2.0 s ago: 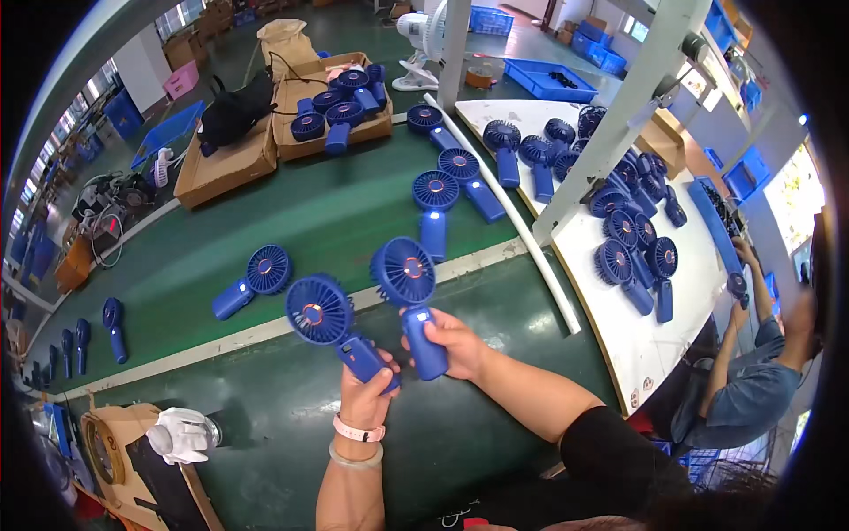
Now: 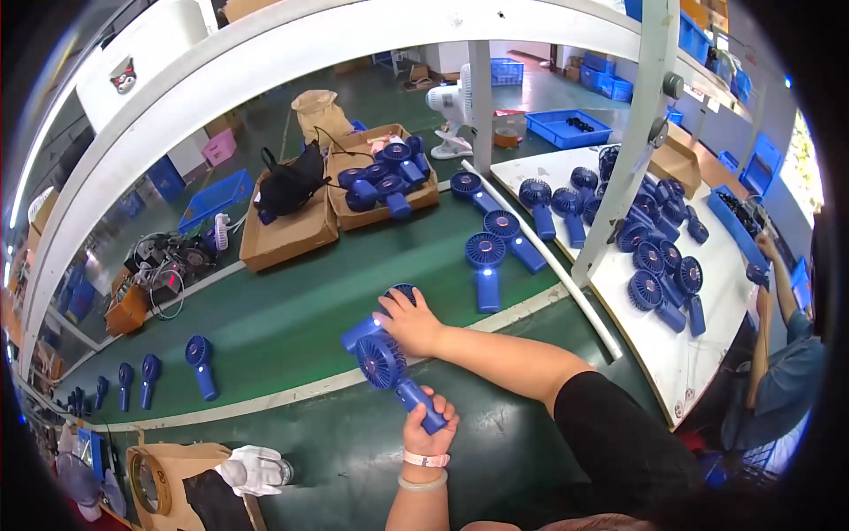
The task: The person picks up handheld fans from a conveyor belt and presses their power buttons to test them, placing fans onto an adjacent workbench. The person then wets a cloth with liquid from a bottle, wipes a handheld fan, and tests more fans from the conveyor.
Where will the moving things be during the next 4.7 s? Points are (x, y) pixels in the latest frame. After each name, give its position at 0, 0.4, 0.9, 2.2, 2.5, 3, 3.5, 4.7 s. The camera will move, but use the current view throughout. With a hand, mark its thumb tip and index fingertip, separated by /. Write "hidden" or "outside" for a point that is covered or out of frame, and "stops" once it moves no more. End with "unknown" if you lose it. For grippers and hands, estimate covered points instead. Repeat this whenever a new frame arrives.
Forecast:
blue handheld fan: (395, 376) (392, 383) (398, 378) (398, 387) (398, 389) (408, 377) (412, 361) hidden
blue handheld fan: (371, 323) (417, 283) (479, 334) (471, 345) (471, 344) (476, 341) (435, 386) (441, 391)
left hand: (420, 407)/(427, 392) (442, 404)/(431, 387) (426, 399)/(424, 381) (438, 415)/(428, 396) (443, 418)/(432, 398) (447, 409)/(420, 387) (443, 409)/(429, 384) unknown
right hand: (394, 335)/(377, 309) (422, 323)/(422, 286) (487, 346)/(461, 344) (463, 375)/(446, 360) (462, 377)/(452, 358) (465, 374)/(455, 353) (461, 409)/(442, 382) (466, 402)/(441, 380)

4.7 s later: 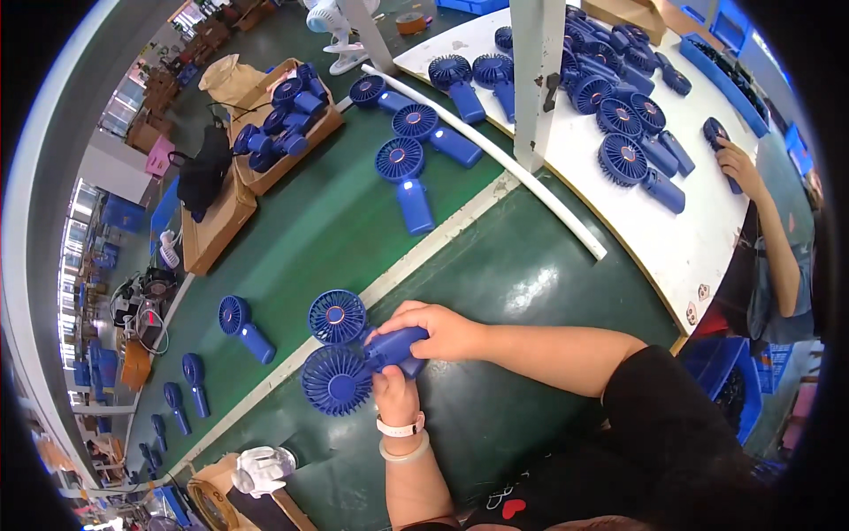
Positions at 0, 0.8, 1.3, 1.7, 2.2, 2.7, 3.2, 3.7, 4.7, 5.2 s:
blue handheld fan: hidden (344, 320) (364, 303) (361, 316) (358, 316) (367, 328) (370, 329) (371, 330) (380, 337) (374, 345)
blue handheld fan: (362, 366) (358, 357) (380, 352) (359, 354) (357, 348) (352, 353) (356, 360) (361, 365) (359, 370) (349, 371)
blue handheld fan: (406, 178) (406, 178) (406, 178) (406, 170) (386, 189) (401, 276) (401, 278) (407, 280) (411, 287) (360, 307)
right hand: (416, 352)/(379, 336) (411, 360)/(382, 329) (419, 326)/(423, 323) (417, 231)/(399, 206) (410, 213)/(412, 188) (451, 324)/(412, 292) (438, 279)/(411, 293) (423, 305)/(413, 289) (426, 317)/(413, 294) (423, 355)/(399, 333)

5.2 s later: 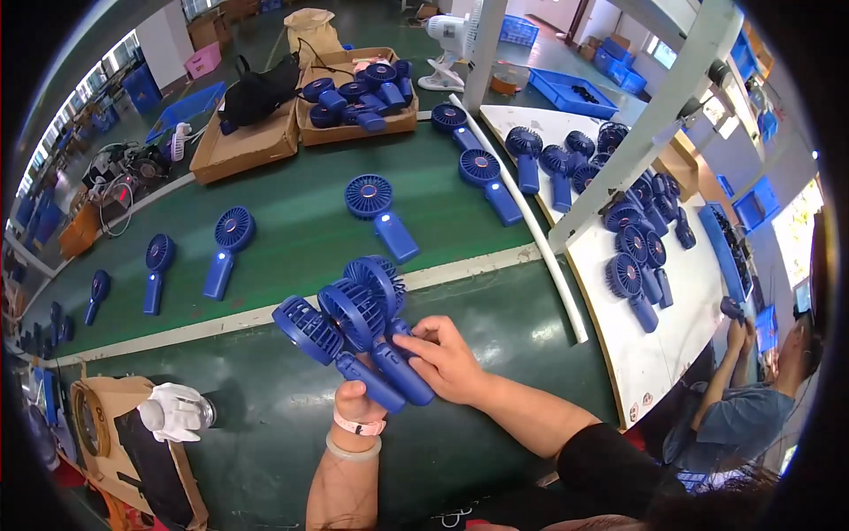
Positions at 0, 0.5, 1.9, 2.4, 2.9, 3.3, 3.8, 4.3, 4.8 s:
blue handheld fan: (370, 335) (371, 329) (425, 307) (423, 316) (456, 339) (635, 305) (636, 277) (659, 242) (665, 269)
blue handheld fan: (333, 349) (337, 346) (454, 301) (451, 307) (468, 311) (599, 326) (603, 292) (610, 281) (610, 281)
blue handheld fan: (382, 292) (378, 288) (395, 305) (393, 310) (438, 316) (660, 301) (660, 262) (637, 250) (637, 250)
left hand: (355, 383)/(380, 340) (384, 386)/(380, 326) (422, 378)/(388, 318) (434, 379)/(414, 340) (377, 346)/(386, 346) (386, 346)/(401, 351) (390, 351)/(400, 353) (396, 351)/(405, 352) (398, 366)/(414, 341)
right hand: (412, 363)/(401, 333) (403, 403)/(408, 394) (490, 313)/(408, 306) (484, 319)/(408, 314) (501, 334)/(455, 312) (608, 346)/(626, 313) (613, 309)/(653, 284) (649, 256)/(676, 239) (401, 286)/(394, 253)

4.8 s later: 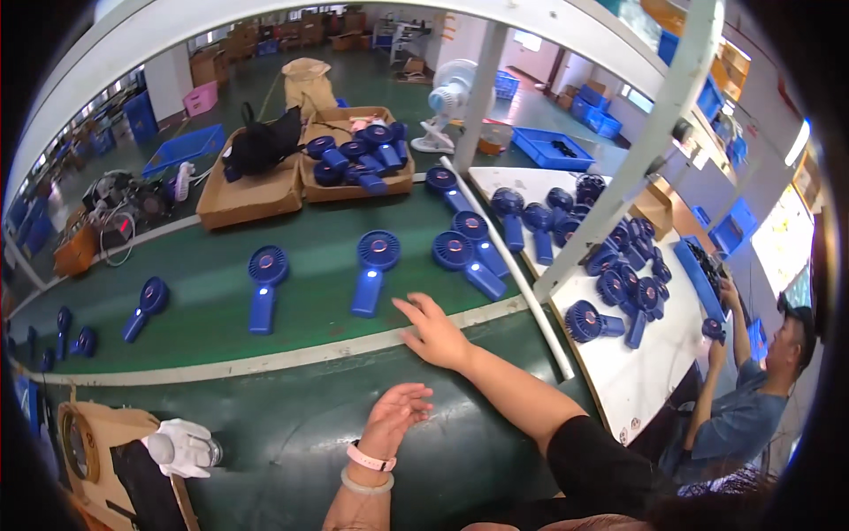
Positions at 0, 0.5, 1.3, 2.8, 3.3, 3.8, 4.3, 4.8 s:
blue handheld fan: (374, 265) (397, 281) (422, 341) (425, 344) (380, 362) (358, 372) (365, 372) (372, 369)
blue handheld fan: (464, 260) (464, 260) (464, 260) (464, 260) (464, 260) (456, 258) (427, 340) (429, 339)
left hand: (406, 407)/(418, 386) (414, 404)/(405, 377) (417, 409)/(402, 372) (410, 405)/(390, 370) (413, 407)/(394, 376) (399, 416)/(392, 386) stops
right hand: (404, 337)/(397, 307) (424, 316)/(416, 291) (422, 373)/(416, 348) (421, 377)/(417, 348) (411, 376)/(401, 352) (469, 288)/(478, 261) (425, 375)/(421, 349) (430, 368)/(421, 346)

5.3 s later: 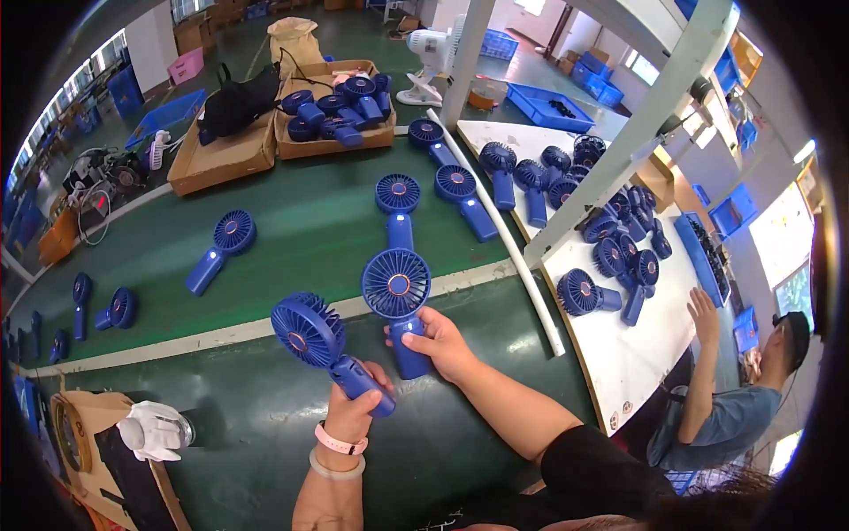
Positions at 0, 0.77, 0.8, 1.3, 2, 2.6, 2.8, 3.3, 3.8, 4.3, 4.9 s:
blue handheld fan: (401, 307) (398, 311) (400, 311) (401, 308) (371, 316) (368, 322) (360, 325) (349, 320) (355, 320) (361, 322) (354, 331)
blue handheld fan: (398, 208) (398, 208) (398, 208) (398, 208) (398, 208) (426, 205) (420, 247) (408, 297) (416, 308) stops
left hand: (380, 393)/(370, 372) (385, 396)/(372, 373) (385, 396)/(372, 373) (385, 396)/(373, 368) (372, 391)/(369, 344) (372, 391)/(361, 339) (373, 392)/(359, 340) (358, 393)/(342, 339) (359, 396)/(344, 339) (362, 396)/(349, 340) (385, 406)/(361, 346)
right hand: (403, 338)/(396, 315) (404, 342)/(395, 319) (404, 342)/(395, 319) (403, 341)/(397, 313) (391, 355)/(381, 321) (436, 241)/(447, 216) (442, 274)/(429, 262) (441, 328)/(409, 316) (407, 348)/(402, 315) stops

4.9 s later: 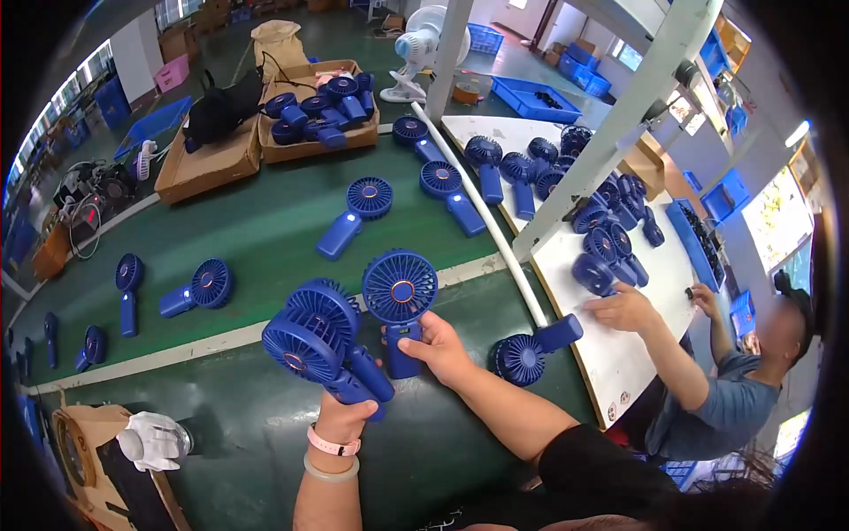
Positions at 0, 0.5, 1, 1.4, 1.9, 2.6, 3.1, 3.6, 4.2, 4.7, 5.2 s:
blue handheld fan: (535, 350) (535, 350) (454, 327) (363, 100) (334, 96) stops
blue handheld fan: (318, 364) (312, 363) (317, 361) (314, 355) (362, 348) (556, 315) (599, 299) (594, 291) stops
blue handheld fan: (342, 332) (341, 336) (344, 333) (341, 327) (351, 300) (542, 280) (611, 286) (609, 274) stops
blue handheld fan: (401, 309) (351, 318) (346, 315) (338, 308) (308, 292) (531, 270) (623, 277) (625, 268) stops
blue handheld fan: (358, 212) (358, 212) (358, 212) (358, 212) (358, 212) (358, 212) (358, 212) (368, 207) (296, 342) (300, 331) (311, 305)
blue handheld fan: (450, 194) (450, 194) (450, 194) (450, 194) (450, 194) (450, 194) (450, 194) (450, 194) (445, 181) (430, 129) (425, 133)
left hand: (378, 406)/(352, 346) (362, 416)/(356, 351) (363, 410)/(356, 346) (356, 403)/(349, 341) (402, 396)/(377, 345) (341, 374)/(341, 352) (345, 374)/(342, 353) (335, 374)/(334, 342) (335, 376)/(335, 362) (343, 386)/(328, 354) (329, 379)/(330, 349)
right hand: (400, 344)/(394, 315) (518, 361)/(506, 310) (486, 344)/(477, 353) (368, 136)/(371, 131) (368, 394)/(355, 309) (561, 349)/(557, 312) (560, 303)/(570, 282) (393, 253)/(397, 240) (445, 211)/(464, 200) (433, 166)/(448, 149) (422, 158)/(430, 155)

